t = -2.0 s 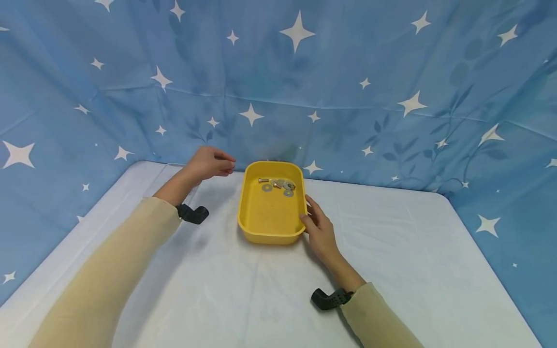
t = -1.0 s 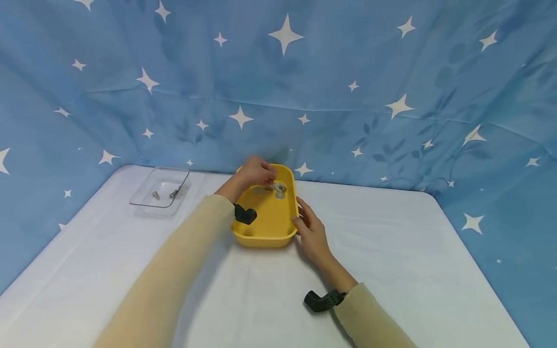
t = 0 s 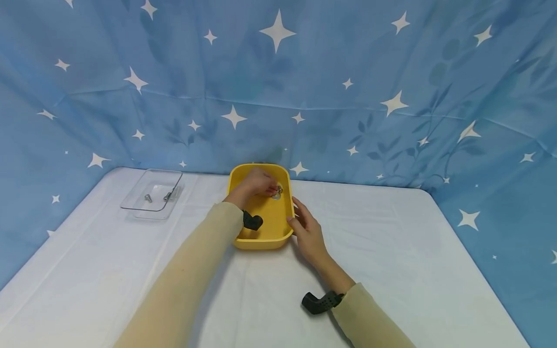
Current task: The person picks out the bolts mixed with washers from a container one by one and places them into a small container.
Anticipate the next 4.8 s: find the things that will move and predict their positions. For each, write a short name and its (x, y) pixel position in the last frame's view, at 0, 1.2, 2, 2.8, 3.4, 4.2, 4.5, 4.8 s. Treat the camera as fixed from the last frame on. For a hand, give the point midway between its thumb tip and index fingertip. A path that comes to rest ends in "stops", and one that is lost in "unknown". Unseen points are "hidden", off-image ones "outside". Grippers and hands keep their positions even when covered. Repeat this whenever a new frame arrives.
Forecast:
short silver bolt: (280, 189) hidden hidden (269, 187) (254, 186) hidden hidden hidden
left hand: (281, 185) (288, 192) (288, 191) (274, 184) (259, 181) (212, 174) (198, 171) (185, 170)

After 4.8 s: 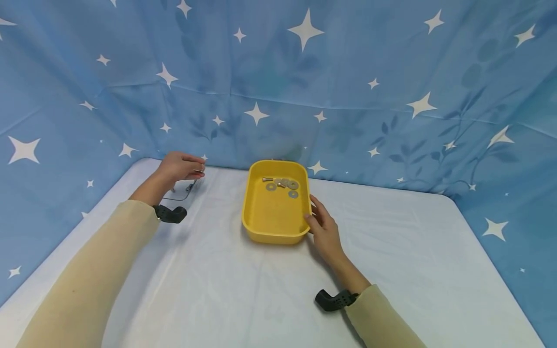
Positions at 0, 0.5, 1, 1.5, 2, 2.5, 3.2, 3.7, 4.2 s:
left hand: (208, 163) (197, 167) (194, 174) (193, 179) (193, 180) (194, 171) (235, 163) (269, 170) (285, 178)

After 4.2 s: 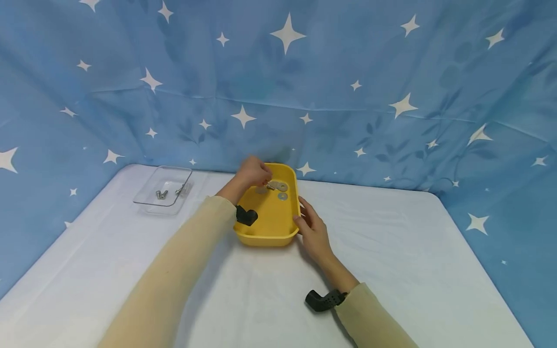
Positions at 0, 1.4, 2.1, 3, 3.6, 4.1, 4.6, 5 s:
silver hex bolt: (272, 189) hidden hidden (277, 188) (276, 181) (265, 177) (243, 171) (216, 167)
left hand: (273, 180) (280, 188) (279, 187) (281, 189) (283, 184) (275, 182) (253, 176) (228, 171)

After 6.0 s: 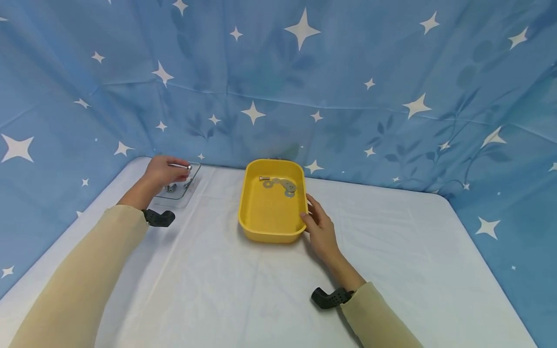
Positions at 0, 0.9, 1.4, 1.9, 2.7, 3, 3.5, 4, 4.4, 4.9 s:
silver hex bolt: (182, 166) (184, 181) stops
silver hex bolt: (265, 178) (265, 178) (265, 178) (265, 178) (265, 178) (265, 178) (265, 178) (273, 185) stops
left hand: (192, 168) (187, 179) (185, 177) (204, 158) (263, 166) (276, 170) (277, 173) (276, 179) (278, 186) (279, 186)

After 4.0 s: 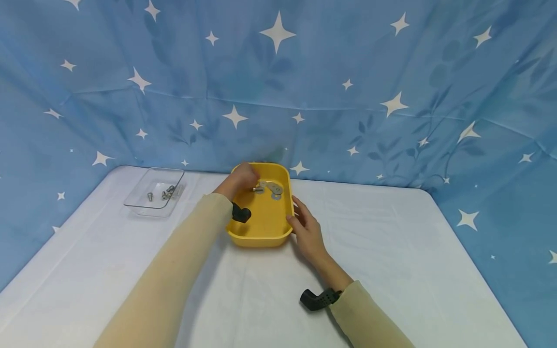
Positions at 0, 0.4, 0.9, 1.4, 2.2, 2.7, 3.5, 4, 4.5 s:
silver hex bolt: (259, 188) (261, 188) (260, 187) (263, 184) (258, 180) (229, 184) (176, 178) (166, 181) (167, 185)
left hand: (261, 182) (263, 188) (264, 189) (268, 185) (263, 179) (235, 182) (182, 174) (170, 180) (171, 185)

